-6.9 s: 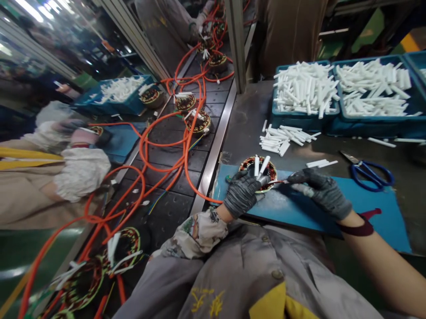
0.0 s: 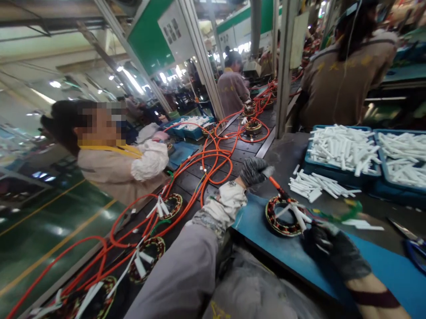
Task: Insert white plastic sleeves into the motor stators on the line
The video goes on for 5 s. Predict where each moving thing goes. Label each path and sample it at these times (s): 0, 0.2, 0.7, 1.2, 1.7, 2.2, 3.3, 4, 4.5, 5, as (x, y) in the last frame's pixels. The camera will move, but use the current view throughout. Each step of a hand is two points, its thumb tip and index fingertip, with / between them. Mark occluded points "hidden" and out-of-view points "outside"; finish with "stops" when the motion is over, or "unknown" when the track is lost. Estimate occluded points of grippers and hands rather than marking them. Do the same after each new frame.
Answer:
copper-wound motor stator with orange cable: hidden hidden (286, 216) (288, 217) (287, 214) (288, 216) (289, 216) (289, 219) (289, 215) (283, 202)
right hand: (317, 225)/(303, 234) (322, 226)/(312, 235) (315, 227)/(303, 216) (299, 215)/(293, 217) (301, 216)/(295, 217) (299, 216)/(296, 206) (303, 218)/(292, 209) (309, 222)/(310, 218) (287, 238)/(286, 229) (284, 222)/(285, 218)

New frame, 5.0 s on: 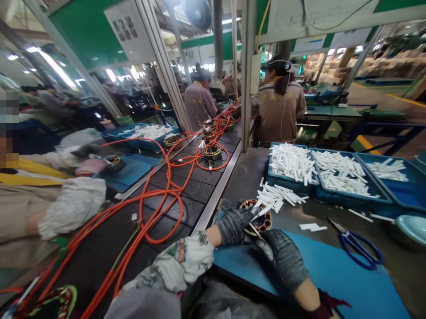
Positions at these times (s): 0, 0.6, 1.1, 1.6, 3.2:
copper-wound motor stator with orange cable: (255, 220) (243, 224) (246, 228) stops
left hand: (255, 245)/(261, 208) (251, 249)/(251, 215) (257, 250)/(253, 221) (256, 249)/(252, 221) (250, 248)/(255, 237)
right hand: (259, 244)/(258, 237) (266, 243)/(262, 259) unknown

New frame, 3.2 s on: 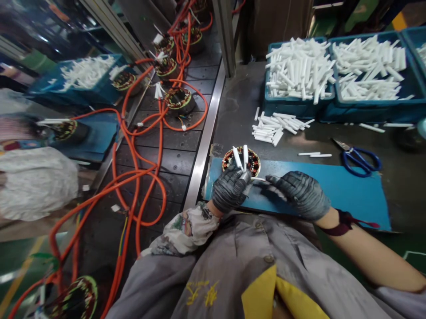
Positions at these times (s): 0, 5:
left hand: (247, 183)/(251, 173) (173, 120)/(169, 113)
right hand: (271, 186)/(266, 179) (306, 197)/(290, 190)

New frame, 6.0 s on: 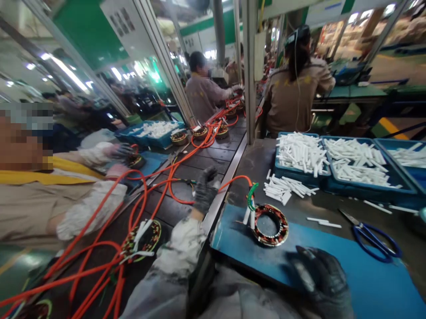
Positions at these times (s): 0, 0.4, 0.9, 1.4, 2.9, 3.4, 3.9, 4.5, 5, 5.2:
copper-wound motor stator with orange cable: (269, 225) (270, 221) (266, 222) (254, 233) (251, 235) (251, 236) (254, 232) (259, 233) stops
left hand: (219, 181)/(217, 172) (220, 194)/(219, 194) (217, 229)/(224, 216) (205, 198)/(204, 193) (255, 223)/(248, 223) (262, 234)/(251, 226) (266, 221)/(271, 207) (265, 227)/(269, 215) (258, 229)/(267, 228) (259, 230)/(261, 234)
right hand: (294, 262)/(294, 246) (269, 238)/(264, 231) (276, 228)/(262, 223) (271, 230)/(259, 216) (261, 227)/(256, 225) (261, 229)/(257, 218) (322, 244)/(315, 234) (272, 229)/(262, 219) (267, 225)/(256, 220) (265, 230)/(254, 224)

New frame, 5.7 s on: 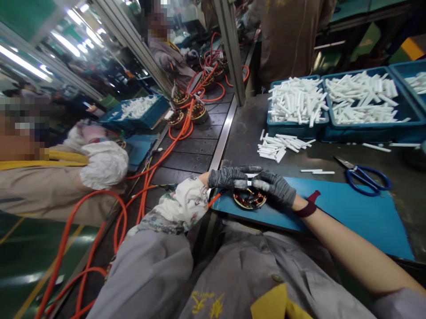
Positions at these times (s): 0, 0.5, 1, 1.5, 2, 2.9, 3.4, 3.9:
copper-wound motor stator with orange cable: (250, 193) (250, 196) (247, 192) (244, 180) (243, 180) (239, 173) stops
white plastic sleeve: (311, 171) (311, 171) (311, 171) (311, 171) (311, 171) (311, 171) (306, 173) (284, 171)
left hand: (250, 189)/(256, 190) (265, 184)/(265, 185) (247, 218)/(254, 184) (254, 197)/(256, 181) (256, 197)/(257, 182) (248, 186)/(252, 170) (252, 188)/(250, 169) (247, 183)/(250, 177)
right hand: (252, 183)/(252, 187) (267, 190)/(267, 185) (252, 191)/(248, 190) unknown

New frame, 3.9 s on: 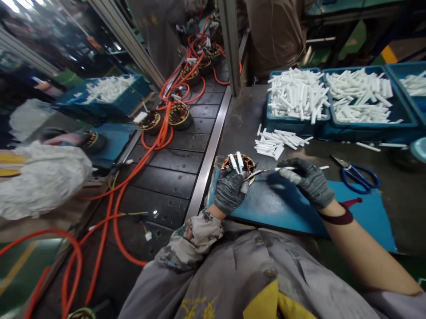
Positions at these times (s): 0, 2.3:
copper-wound motor stator with orange cable: (238, 169) (175, 131)
left hand: (245, 181)/(248, 174) (195, 134)/(185, 132)
right hand: (277, 171)/(277, 168) (290, 207)/(276, 203)

